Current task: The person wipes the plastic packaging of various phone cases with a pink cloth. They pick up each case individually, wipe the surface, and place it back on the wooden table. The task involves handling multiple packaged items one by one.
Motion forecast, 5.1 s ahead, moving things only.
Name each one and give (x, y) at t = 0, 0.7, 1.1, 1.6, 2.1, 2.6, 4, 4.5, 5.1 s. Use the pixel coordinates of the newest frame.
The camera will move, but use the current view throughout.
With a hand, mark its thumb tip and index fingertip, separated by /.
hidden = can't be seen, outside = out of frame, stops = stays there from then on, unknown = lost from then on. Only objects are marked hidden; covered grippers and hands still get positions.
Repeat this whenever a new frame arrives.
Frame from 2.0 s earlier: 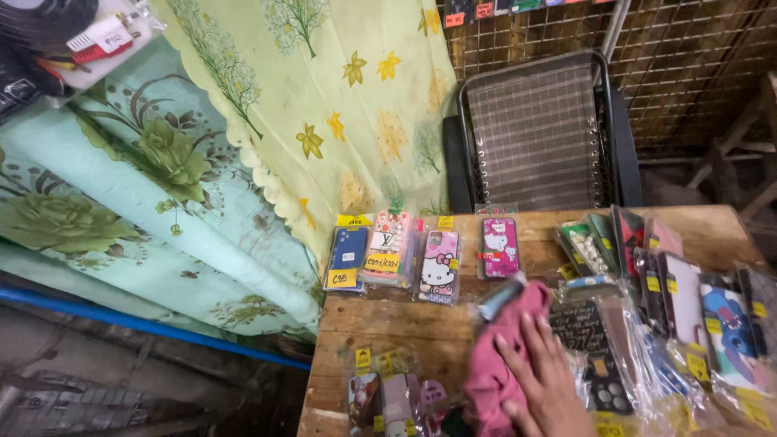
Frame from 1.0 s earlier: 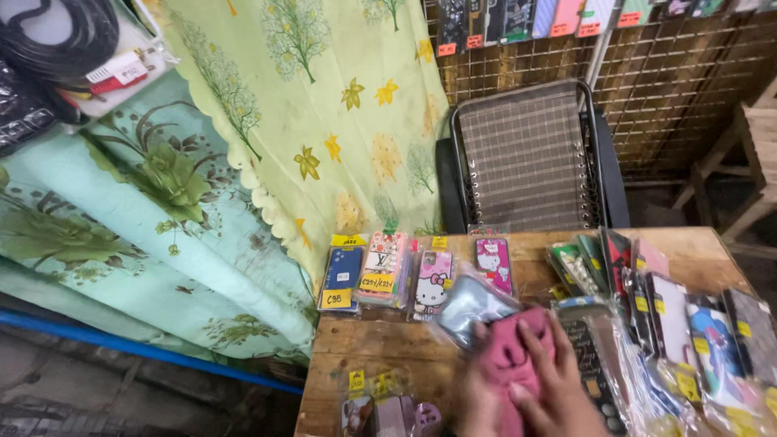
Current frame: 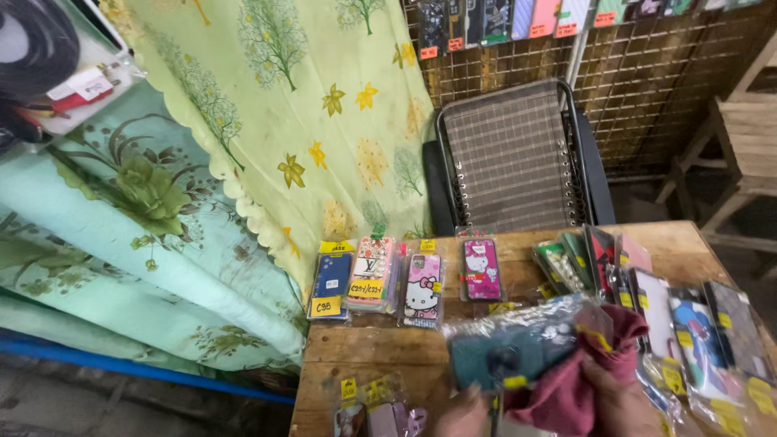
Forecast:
pink cloth: (580, 374) (620, 348) (556, 366) (551, 374) (582, 382) (575, 392) (577, 413) (574, 422) (562, 414)
packaged dark teal phone case: (512, 350) (498, 379) (488, 368) (511, 336) (429, 310) (433, 344) (442, 335) (385, 352) (389, 393)
left hand: (477, 371)/(488, 341) (486, 355)/(486, 345) (477, 343)/(482, 330) (511, 371)/(510, 353) (417, 332)/(421, 333) (421, 362)/(423, 361) (413, 356)/(417, 352) (352, 376)/(353, 367) (355, 415)/(347, 406)
right hand: (598, 358)/(601, 324) (616, 345)/(594, 327) (551, 374)/(551, 356) (546, 367)/(540, 355) (584, 390)/(582, 369) (574, 403)/(581, 373) (574, 411)/(574, 384) (568, 417)/(571, 397) (558, 412)/(557, 396)

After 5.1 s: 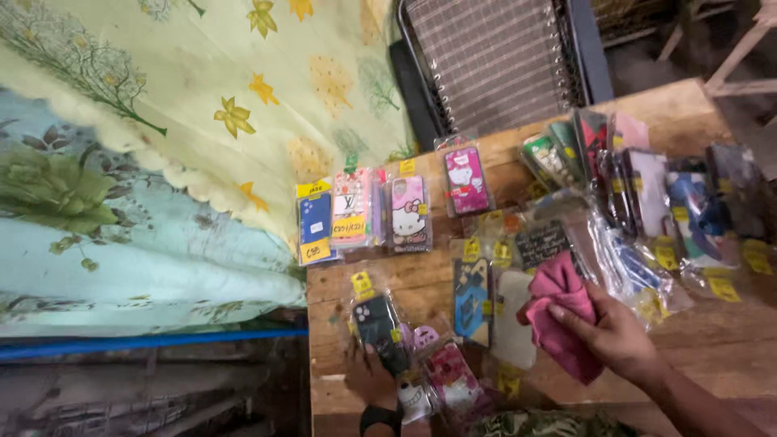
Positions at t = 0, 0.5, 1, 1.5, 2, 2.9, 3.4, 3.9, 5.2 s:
pink cloth: (562, 313) (563, 328) (572, 326) (572, 324) (588, 314) (485, 311) (501, 288) (530, 281) (584, 279)
packaged dark teal phone case: (381, 331) (443, 315) (359, 337) stops
packaged brown illustrated phone case: (359, 359) (359, 359) (359, 359) (359, 359) (436, 325) (485, 270) (496, 281) (508, 320) (503, 262)
left hand: (370, 348)/(362, 341) (430, 325)/(436, 324) (349, 347)/(344, 344) (441, 362)/(403, 348) (438, 329)/(432, 322) (451, 281)/(485, 238) (474, 296)/(505, 250) (476, 277)/(499, 264) (490, 280)/(490, 273)
right hand: (558, 312)/(557, 297) (557, 320)/(553, 297) (569, 324)/(567, 306) (568, 323)/(564, 300) (585, 308)/(600, 276) (482, 352)/(481, 296) (497, 311)/(509, 257) (566, 273)/(550, 247) (595, 258)/(579, 263)

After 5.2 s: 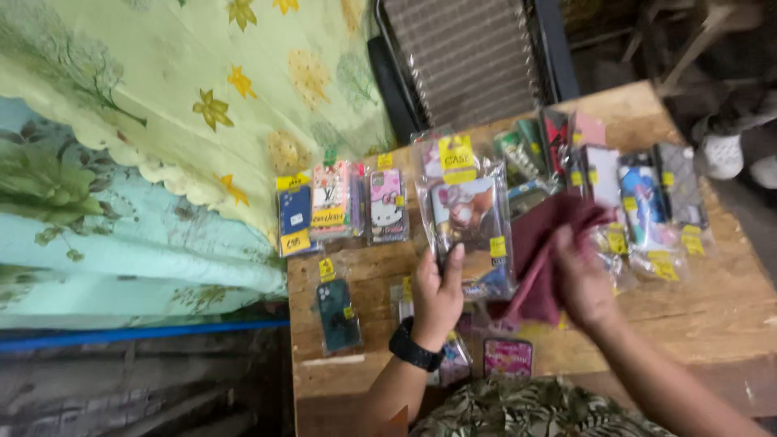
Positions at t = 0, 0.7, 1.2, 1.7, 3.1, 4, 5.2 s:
pink cloth: (544, 255) (550, 271) (558, 292) (611, 321) (632, 280) (471, 308) (482, 254)
packaged brown illustrated phone case: (470, 233) (437, 268) (374, 218) (423, 159) (436, 172) stops
packaged lilac white-bear phone case: (412, 329) (412, 329) (412, 329) (412, 329) (417, 337) (499, 263) (458, 252)
left hand: (459, 253)/(459, 248) (450, 286)/(443, 277) (385, 236)/(360, 222) (423, 175)/(410, 163) (439, 332)/(388, 307) (439, 281)/(464, 241) (425, 232)/(429, 218)
right hand: (553, 234)/(540, 241) (548, 265)/(542, 265) (561, 293)/(557, 286) (619, 323)/(614, 312) (644, 285)/(637, 277) (492, 334)/(466, 278) (502, 287)/(492, 242)

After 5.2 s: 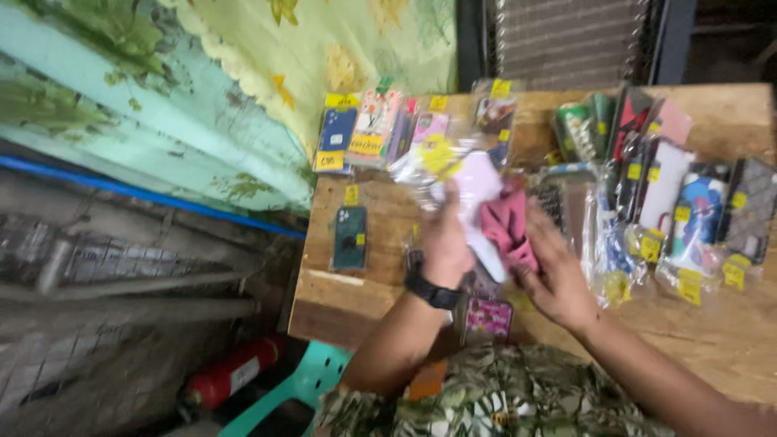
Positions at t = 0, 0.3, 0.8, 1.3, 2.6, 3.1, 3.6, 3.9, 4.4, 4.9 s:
pink cloth: (507, 227) (527, 258) (575, 246) (612, 250) (647, 260) (650, 268) (629, 276) (623, 281) (622, 271) (515, 245)
packaged lilac white-bear phone case: (481, 209) (499, 221) (501, 206) (440, 214) (378, 237) (376, 237) (377, 245) stops
packaged pink floral Hello Kitty phone case: (488, 320) (488, 320) (488, 320) (488, 320) (488, 320) (488, 320) (488, 320) (488, 320) (480, 303) (522, 183)
packaged pink butterfly phone case: (428, 280) (428, 280) (428, 280) (428, 280) (428, 280) (428, 280) (438, 282) (444, 278) (436, 268) (436, 268)
left hand: (457, 188)/(466, 177) (484, 191)/(482, 173) (495, 230)/(496, 216) (435, 233)/(432, 222) (372, 256)/(356, 237) (392, 268)/(382, 239) (447, 307)/(409, 285) (440, 295)/(407, 275) (481, 312)/(478, 297) (476, 281)/(480, 210)
right hand: (517, 266)/(523, 218) (516, 252)/(520, 240) (577, 234)/(577, 230) (618, 242)/(617, 238) (648, 255)/(655, 246) (649, 260)/(652, 251) (630, 274)/(636, 257) (623, 278)/(626, 262) (622, 265)/(624, 252) (492, 282)/(498, 225)

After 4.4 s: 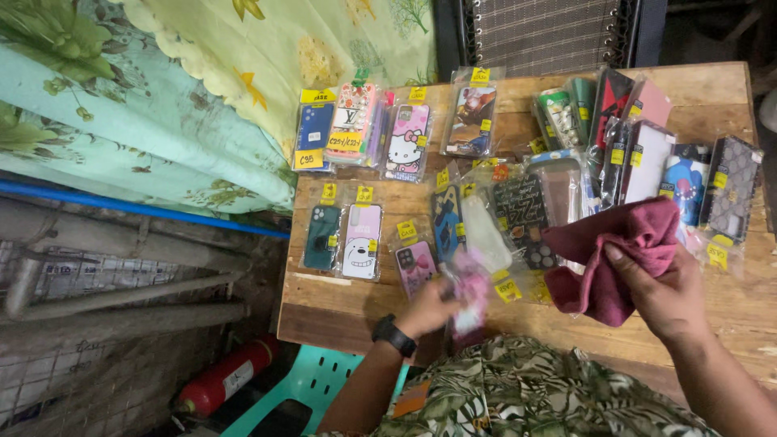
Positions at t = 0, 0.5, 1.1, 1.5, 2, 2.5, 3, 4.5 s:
pink cloth: (611, 257) (500, 238) (531, 223) (537, 235) (626, 205) (673, 203) (739, 197) (642, 226)
packaged pink floral Hello Kitty phone case: (469, 297) (493, 188) (500, 223) (499, 237) (539, 246) (454, 218) (438, 136) (485, 82)
left hand: (471, 303)/(468, 288) (460, 281)/(462, 205) (446, 188)/(499, 167) (496, 193)/(498, 183) (530, 274)/(524, 257) (454, 240)/(451, 230) (432, 159)/(428, 147) (502, 136)/(454, 108)
right hand: (611, 251)/(613, 237) (478, 277)/(482, 219) (543, 218)/(560, 175) (536, 232)/(539, 222) (623, 179)/(620, 175) (714, 169)/(700, 160) (771, 164)/(738, 152) (657, 211)/(667, 197)

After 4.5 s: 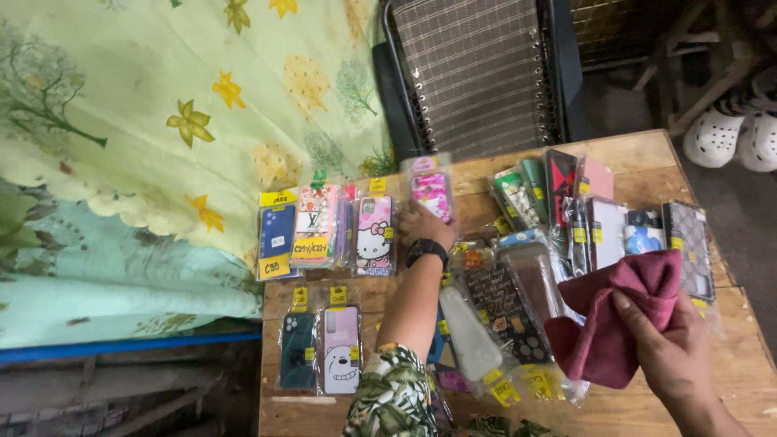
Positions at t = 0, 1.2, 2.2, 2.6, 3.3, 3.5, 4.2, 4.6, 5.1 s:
pink cloth: (613, 316) (567, 370) (583, 350) (489, 349) (530, 325) (598, 305) (530, 357) (592, 317) (520, 332)
packaged pink floral Hello Kitty phone case: (431, 198) (422, 236) stops
packaged blue Nike phone case: (417, 380) (417, 380) (442, 395) outside outside outside outside outside outside
left hand: (458, 221)/(407, 199) (392, 361)/(375, 349) (446, 334)/(438, 325) (493, 364)/(514, 334) (555, 420)/(546, 364) (499, 373)/(499, 355) (483, 358)/(484, 344) (471, 349)/(471, 335) (486, 355)/(466, 332)
right hand: (623, 300)/(627, 283) (571, 343)/(568, 321) (631, 322)/(603, 307) (491, 409)/(488, 339) (539, 301)/(530, 285) (604, 261)/(573, 255) (521, 362)/(525, 332) (604, 302)/(599, 304) (516, 326)/(519, 315)

